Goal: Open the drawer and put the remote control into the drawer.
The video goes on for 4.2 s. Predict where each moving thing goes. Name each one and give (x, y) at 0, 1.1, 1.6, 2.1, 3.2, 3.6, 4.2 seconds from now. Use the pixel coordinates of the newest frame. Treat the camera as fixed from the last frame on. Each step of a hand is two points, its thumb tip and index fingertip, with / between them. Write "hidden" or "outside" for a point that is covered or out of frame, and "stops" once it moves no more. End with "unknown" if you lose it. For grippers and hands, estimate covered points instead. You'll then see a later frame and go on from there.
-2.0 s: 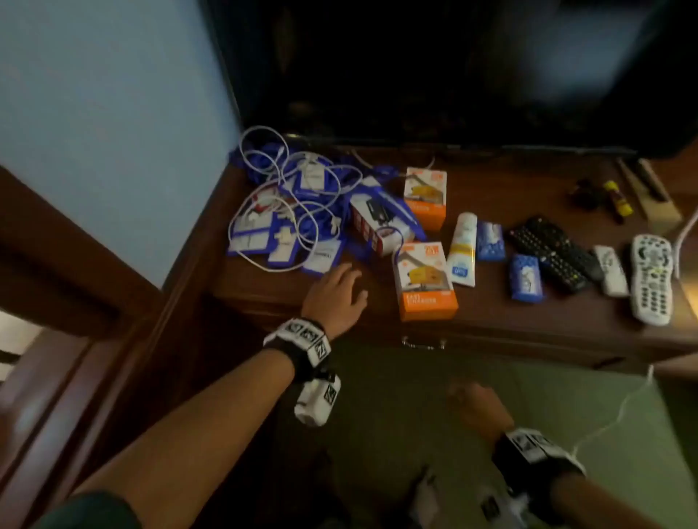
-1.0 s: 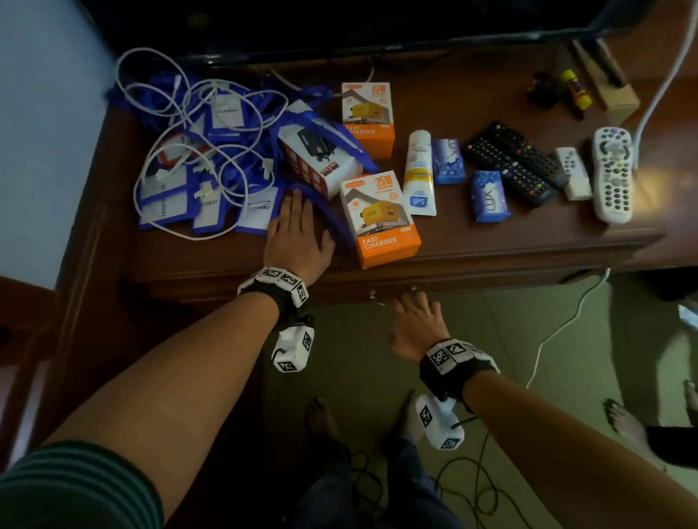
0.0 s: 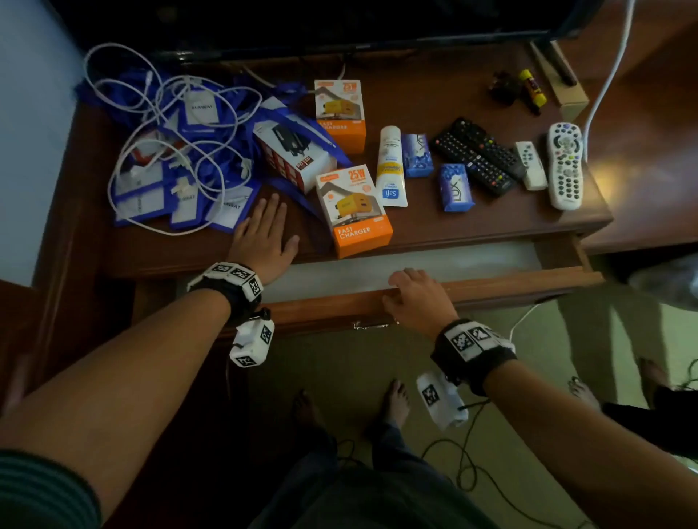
wooden drawer: (376, 290) (364, 351) stops
large white remote: (565, 166) (565, 166) (565, 166) (565, 166) (599, 201) (633, 248) (566, 317)
small white remote: (531, 166) (531, 166) (531, 166) (531, 166) (545, 169) (571, 178) (537, 294)
left hand: (294, 235)/(280, 202) (294, 234)/(279, 201) (292, 245)/(288, 226) (521, 252)/(519, 251) (560, 199)/(547, 171) (559, 204)/(564, 183) (527, 318)/(522, 290)
right hand: (387, 300)/(393, 290) (399, 412)/(422, 432) (442, 364)/(443, 377) (573, 254)/(573, 261) (584, 241)/(606, 227) (613, 265)/(636, 243) (544, 316)/(553, 314)

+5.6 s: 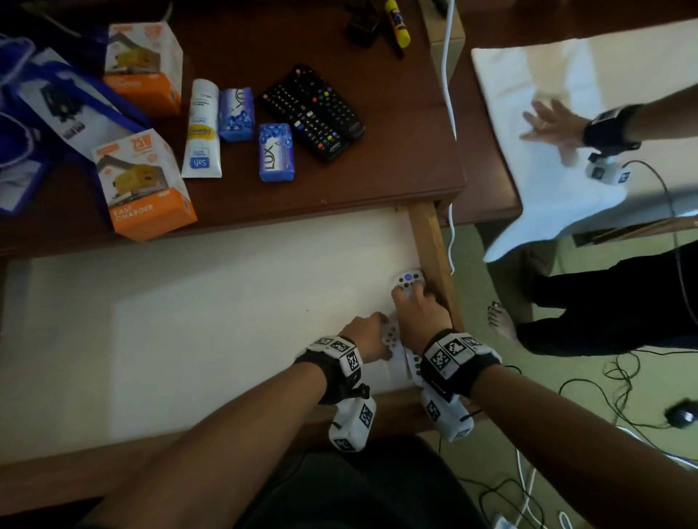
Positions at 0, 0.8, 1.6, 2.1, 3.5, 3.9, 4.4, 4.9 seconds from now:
large white remote: (414, 322) (395, 333) stops
small white remote: (392, 336) (397, 358) stops
rectangular black remote: (303, 121) (303, 121) (308, 128) (330, 157) (334, 310) (341, 346) (351, 351) (347, 354)
rounded black remote: (328, 103) (328, 103) (337, 111) (362, 150) (358, 332) (371, 351) stops
left hand: (390, 355)/(384, 321) (356, 253)/(358, 245) (341, 198)/(330, 146) (357, 192)/(341, 187) (337, 335)/(321, 324) (339, 337)/(329, 339) (340, 362)/(336, 304) (351, 338)/(335, 292)
right hand: (407, 319)/(401, 288) (369, 240)/(385, 242) (353, 181)/(351, 153) (362, 178)/(374, 151) (341, 320)/(351, 287) (351, 333)/(358, 306) (360, 319)/(362, 308) (362, 325)/(362, 313)

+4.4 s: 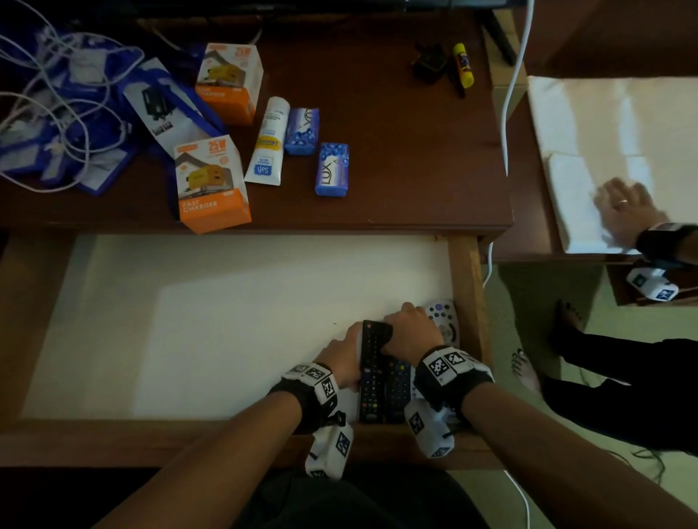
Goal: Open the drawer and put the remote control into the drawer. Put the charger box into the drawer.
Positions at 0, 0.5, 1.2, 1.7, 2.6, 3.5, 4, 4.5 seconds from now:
blue Lux soap bar: (302, 131) (302, 131) (302, 131) (302, 131) (306, 123) (325, 196) (328, 333) (327, 384)
blue Lux soap bar: (333, 169) (333, 169) (333, 169) (333, 169) (331, 168) (344, 225) (369, 305) (339, 319)
left hand: (361, 380)/(364, 321) (374, 357)/(365, 309) (369, 373)/(365, 312) (370, 358)/(355, 307) (311, 140)/(304, 105) (326, 218)/(318, 163) (329, 369)/(321, 305) (316, 420)/(329, 367)
right hand: (386, 339)/(389, 329) (388, 347)/(389, 335) (410, 342)/(404, 320) (406, 339)/(407, 313) (331, 190)/(348, 150) (337, 255)/(351, 215) (355, 325)/(384, 291) (333, 339)/(343, 289)

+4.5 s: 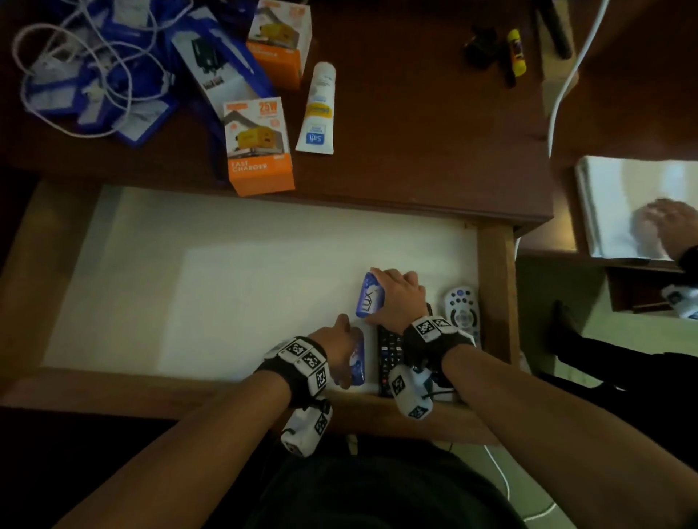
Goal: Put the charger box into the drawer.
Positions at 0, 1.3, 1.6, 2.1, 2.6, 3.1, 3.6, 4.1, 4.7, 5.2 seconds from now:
blue Lux soap bar: (356, 358) (365, 373) stops
blue Lux soap bar: (371, 296) (373, 328) stops
black plug adapter: (481, 49) (481, 49) (481, 49) (481, 49) (481, 49) (492, 54) (479, 62) (447, 110) (404, 195) (410, 275)
yellow glue stick and black pen: (515, 53) (515, 53) (515, 53) (515, 53) (515, 53) (519, 48) (507, 51) (495, 82) (466, 177) (452, 275)
left hand: (343, 390)/(355, 342) (371, 365)/(356, 328) (370, 373)/(357, 332) (380, 308)/(374, 288) (487, 120)/(480, 115) (497, 66)/(510, 29) (491, 68)/(494, 44) (458, 110)/(458, 95) (409, 205)/(406, 186) (417, 283)/(425, 265)
right hand: (362, 315)/(374, 267) (415, 318)/(412, 293) (413, 328)/(405, 305) (422, 298)/(424, 276) (509, 144)/(517, 118) (505, 73)/(516, 44) (497, 72)/(503, 57) (504, 98)/(495, 86) (477, 200)/(473, 190) (456, 296)/(468, 290)

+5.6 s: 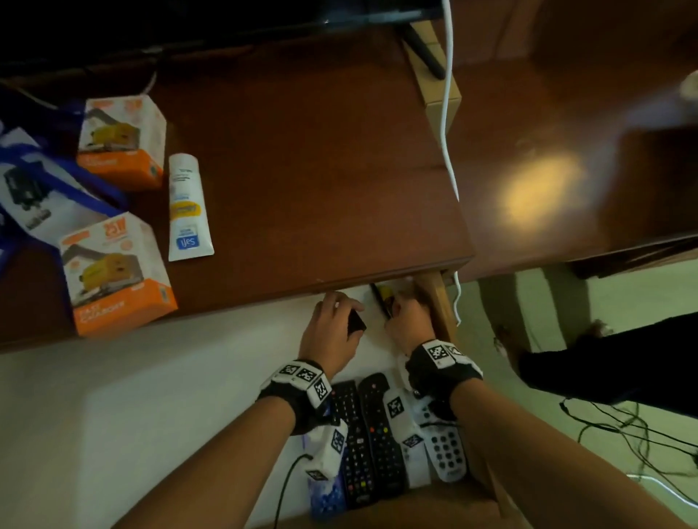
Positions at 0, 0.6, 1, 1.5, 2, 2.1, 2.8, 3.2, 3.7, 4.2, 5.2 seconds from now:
black plug adapter: (354, 322) (346, 313) (354, 311) (387, 308) (395, 310) stops
yellow glue stick and black pen: (386, 298) (370, 299) (389, 298) (412, 306) stops
white Safi tube: (188, 208) (188, 208) (188, 208) (188, 208) (188, 208) (188, 208) (188, 208) (188, 208) (188, 205) (224, 265) (283, 444)
orange and white charger box: (116, 274) (116, 274) (116, 274) (116, 274) (116, 274) (116, 274) (116, 274) (126, 270) (127, 262) (131, 265) (230, 401)
left hand: (360, 332)/(359, 308) (351, 327)/(331, 301) (356, 322)/(343, 299) (392, 322)/(378, 297) (401, 329)/(381, 299) (397, 336)/(375, 304) (219, 378)/(224, 374) (118, 300)/(106, 275) (152, 292)/(125, 259) (156, 306)/(114, 274) (226, 477)/(194, 389)
right hand: (395, 320)/(391, 315) (377, 326)/(375, 302) (385, 333)/(387, 320) (440, 349)/(446, 344) (443, 347)/(447, 345) (442, 349)/(448, 345) (312, 348)/(318, 316) (195, 268)/(190, 226) (180, 254)/(179, 224) (219, 315)/(218, 289) (258, 409)/(288, 392)

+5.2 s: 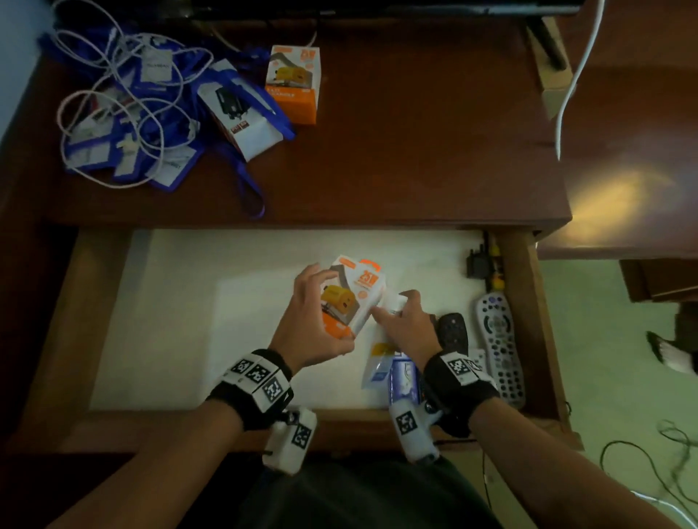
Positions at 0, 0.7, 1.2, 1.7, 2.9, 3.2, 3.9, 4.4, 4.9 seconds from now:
white Safi tube: (384, 340) (363, 369) (370, 370) (373, 369) (373, 367) (374, 358) (374, 358) (374, 358) hidden
orange and white charger box: (351, 296) (327, 332) (332, 366) (335, 370) (335, 369) (338, 359) (338, 359) (338, 359) hidden
left hand: (352, 344)/(334, 275) (334, 381)/(321, 301) (333, 383)/(329, 322) (331, 377)/(333, 330) (329, 371)/(316, 325) (328, 365)/(310, 325) (243, 181)/(244, 176) (294, 149)/(286, 114) (324, 99)/(300, 72)
right hand: (373, 306)/(394, 301) (339, 347)/(355, 326) (361, 351)/(367, 329) (366, 350)/(371, 328) (375, 354)/(365, 323) (373, 345)/(371, 321) (331, 219)/(333, 223) (408, 196)/(405, 172) (445, 197)/(441, 162)

